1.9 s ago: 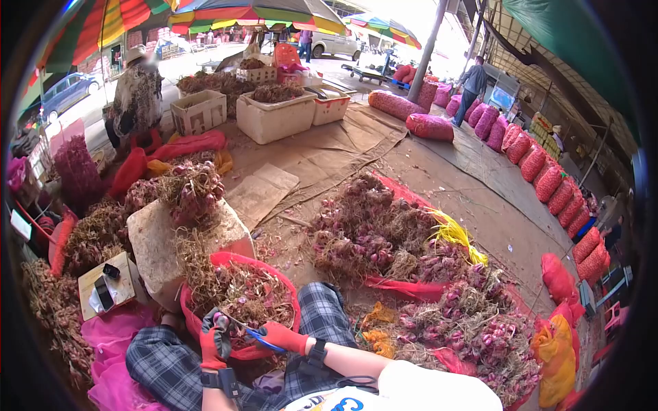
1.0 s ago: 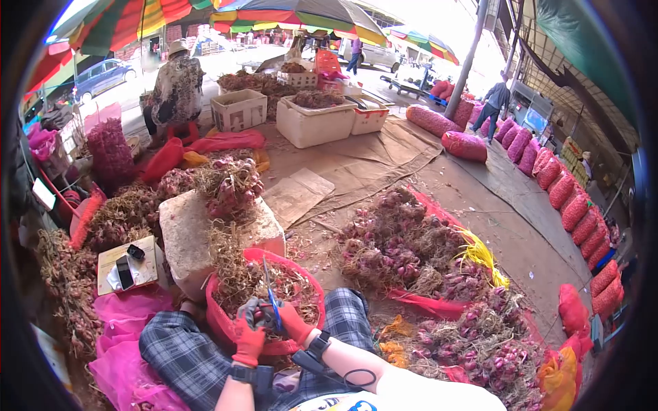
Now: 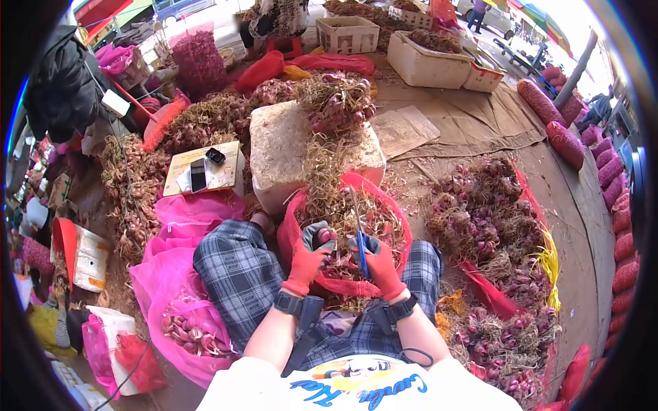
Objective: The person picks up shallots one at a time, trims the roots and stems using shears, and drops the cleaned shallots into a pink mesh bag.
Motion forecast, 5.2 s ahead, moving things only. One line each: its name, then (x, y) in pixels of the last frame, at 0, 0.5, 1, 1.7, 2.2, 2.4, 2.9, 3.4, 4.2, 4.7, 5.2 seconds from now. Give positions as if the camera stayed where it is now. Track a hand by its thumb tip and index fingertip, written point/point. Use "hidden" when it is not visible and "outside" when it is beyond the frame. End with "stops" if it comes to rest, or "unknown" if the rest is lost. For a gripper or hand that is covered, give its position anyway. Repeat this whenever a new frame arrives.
blue-handled shears: (360, 234) (354, 228) (347, 237) (354, 258) (357, 259) (358, 258) (364, 261) (369, 261) (356, 261) (365, 259) (369, 257)
purple shallot: (325, 236) (341, 249) (330, 244) (315, 237) (317, 238) (318, 240) (320, 237) (322, 240) (318, 236) (317, 244) (321, 252)
left hand: (333, 244)/(327, 225) (351, 257)/(347, 236) (328, 238)/(342, 237) (306, 226)/(326, 225) (306, 226)/(320, 234) (309, 229)/(327, 230) (310, 231)/(318, 222) (317, 234)/(324, 225) (305, 228)/(323, 224) (315, 236)/(312, 245) (320, 237)/(317, 252)
right hand: (356, 248)/(354, 243) (346, 243)/(352, 228) (339, 247)/(346, 236) (356, 276)/(368, 258) (361, 276)/(372, 260) (362, 274)/(374, 262) (363, 277)/(374, 264) (374, 278)/(383, 264) (356, 280)/(370, 266) (374, 276)/(381, 253) (381, 271)/(386, 254)

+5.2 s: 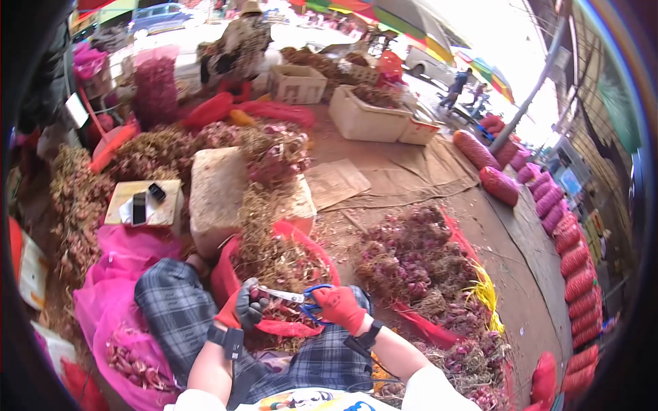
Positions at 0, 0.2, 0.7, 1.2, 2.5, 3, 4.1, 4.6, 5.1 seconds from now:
blue-handled shears: (300, 299) (303, 289) (289, 277) (289, 280) (290, 287) (292, 282) (302, 275) (302, 278) (301, 286)
purple shallot: (256, 294) (259, 289) (274, 294) (273, 298) (273, 294) (274, 290) (276, 287) (276, 287) (282, 295)
left hand: (254, 280)/(252, 293) (255, 277)/(263, 278) (279, 301)/(276, 289) (273, 297)/(275, 298) (262, 285)/(276, 288) (273, 299)/(268, 285) (277, 292)/(278, 284) (273, 289)/(275, 282) (280, 295)/(285, 291)
right hand: (312, 311)/(316, 296) (300, 300)/(303, 294) (279, 286)/(277, 282) (279, 294)/(280, 287) (283, 291)/(283, 282) (283, 291)/(286, 281) (285, 288)/(288, 275) (291, 290)/(287, 285) (287, 286)/(289, 280)

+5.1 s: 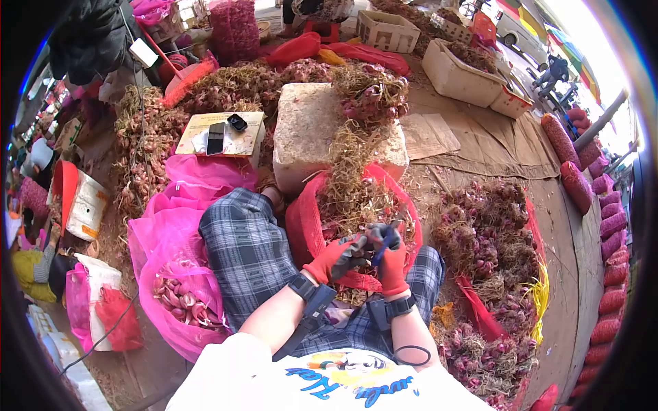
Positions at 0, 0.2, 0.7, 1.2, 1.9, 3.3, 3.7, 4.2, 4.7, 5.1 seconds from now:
blue-handled shears: (388, 237) (369, 237) (381, 233) (380, 254) (397, 257) (349, 233) (384, 231) (367, 235) (383, 229) (371, 254)
purple shallot: (365, 244) (352, 238) (350, 230) (347, 235) (201, 273) hidden hidden hidden hidden hidden
purple shallot: hidden hidden hidden hidden hidden (341, 243) (350, 247) (346, 245) (350, 244) (332, 231)
left hand: (363, 244)/(369, 240) (353, 237)/(360, 234) (349, 230)/(356, 222) (350, 235)/(356, 225) (201, 279)/(204, 255) (337, 235)/(348, 239) (338, 237)/(351, 235) (338, 241)/(345, 236) (340, 240)/(350, 235) (323, 227)/(331, 222)
right hand: (373, 235)/(376, 228) (363, 243)/(367, 239) (371, 246)/(383, 236) (375, 265)/(385, 257) (390, 260)/(386, 259) (348, 249)/(350, 237) (364, 243)/(367, 233) (356, 240)/(358, 233) (365, 236)/(360, 233) (368, 266)/(380, 253)

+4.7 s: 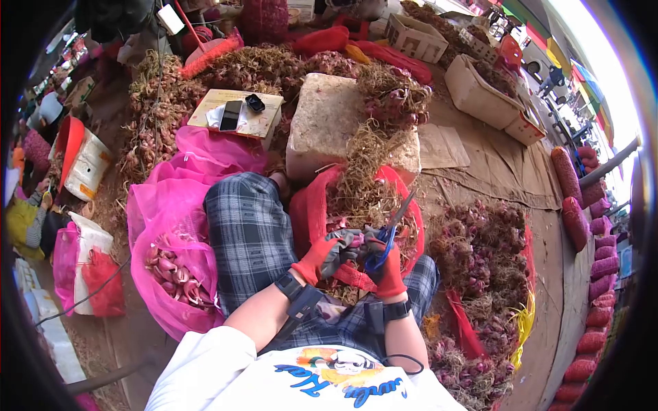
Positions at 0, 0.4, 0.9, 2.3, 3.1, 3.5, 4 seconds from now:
blue-handled shears: (391, 231) (374, 254) (368, 255) (373, 263) (374, 253) (394, 233) (401, 212)
purple shallot: (356, 241) (339, 226) (342, 228) (345, 233) (339, 222) (320, 223) hidden
left hand: (346, 236)/(356, 232) (331, 220)/(340, 217) (339, 232)/(347, 220) (346, 234)/(352, 222) (340, 232)/(338, 215) (324, 234)/(320, 213) (157, 262)/(156, 261)
right hand: (372, 236)/(367, 232) (370, 266)/(383, 255) (365, 269)/(377, 258) (365, 275)/(371, 266) (373, 267)/(386, 256) (392, 250)/(399, 240) (392, 223)/(397, 219)

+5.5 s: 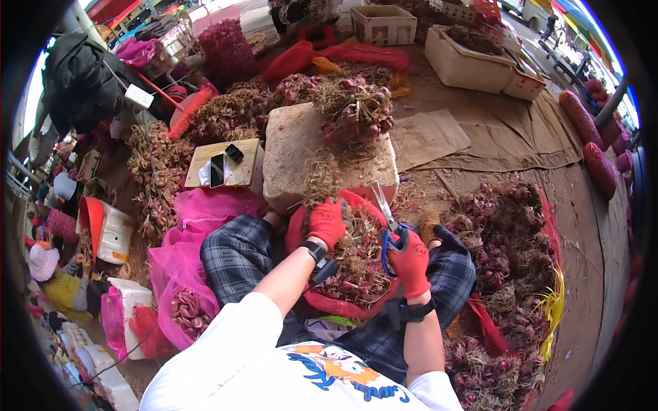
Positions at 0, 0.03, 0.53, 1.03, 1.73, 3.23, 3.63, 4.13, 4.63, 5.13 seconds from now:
blue-handled shears: (392, 226) (392, 226) (373, 232) (384, 231) (375, 237) (366, 246) (341, 260) (350, 261) (334, 259) (346, 262)
bunch of shallots with dry stalks: (324, 195) (323, 194) (316, 219) (325, 243) (304, 225) (326, 230) (322, 243) (338, 235) (334, 236) (321, 240)
left hand: (345, 225)/(337, 198) (344, 221)/(336, 198) (288, 204)/(294, 199) (302, 230)/(308, 224) (336, 240)/(334, 220) (320, 215)/(320, 207) (304, 242)/(300, 227) (318, 231)/(315, 222) (308, 231)/(305, 223) (296, 215)/(291, 226)
right hand: (383, 242)/(397, 234) (383, 242)/(397, 235) (367, 246)/(377, 240) (377, 245)/(384, 228) (370, 249)/(370, 243) (364, 255)/(376, 256) (336, 262)/(335, 275) (343, 265)/(343, 274) (328, 261)/(325, 276) (341, 274)/(360, 273)

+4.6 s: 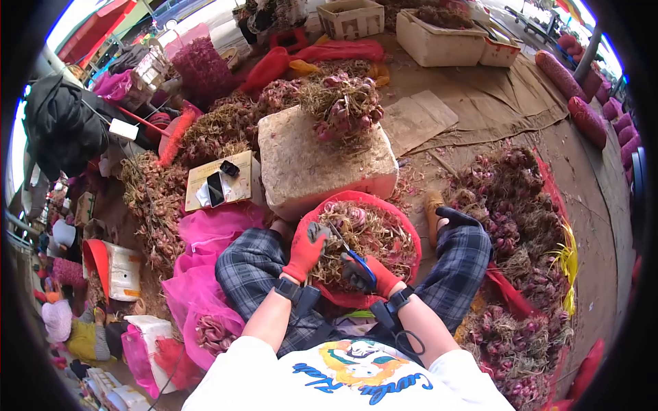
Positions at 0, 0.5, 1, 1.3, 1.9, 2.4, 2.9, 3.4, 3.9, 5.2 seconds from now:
blue-handled shears: (352, 254) (364, 255) (356, 231) (351, 229) (371, 254) (369, 258) (383, 255) (376, 255) (355, 266) (390, 249)
bunch of shallots with dry stalks: (347, 231) (334, 238) (333, 237) (334, 234) stops
purple shallot: hidden hidden hidden hidden (358, 265) (355, 269) (349, 266) (356, 268) (342, 271) (361, 269)
left hand: (321, 231)/(316, 224) (307, 218)/(303, 229) (324, 210)/(312, 212) (317, 211)/(314, 217) (353, 268)/(356, 257) (354, 276)/(357, 263) (341, 261)/(349, 255) (344, 264)/(353, 257) (342, 267)/(348, 262) (346, 272)/(355, 263)
right hand: (346, 256)/(345, 272) (362, 266)/(379, 262) (362, 244)/(375, 233) (363, 238)/(364, 237) (364, 266)/(363, 260) (359, 268)/(358, 265) (369, 268)/(367, 267) (364, 268)/(362, 260) (359, 267)/(361, 259) (375, 261)/(375, 256)

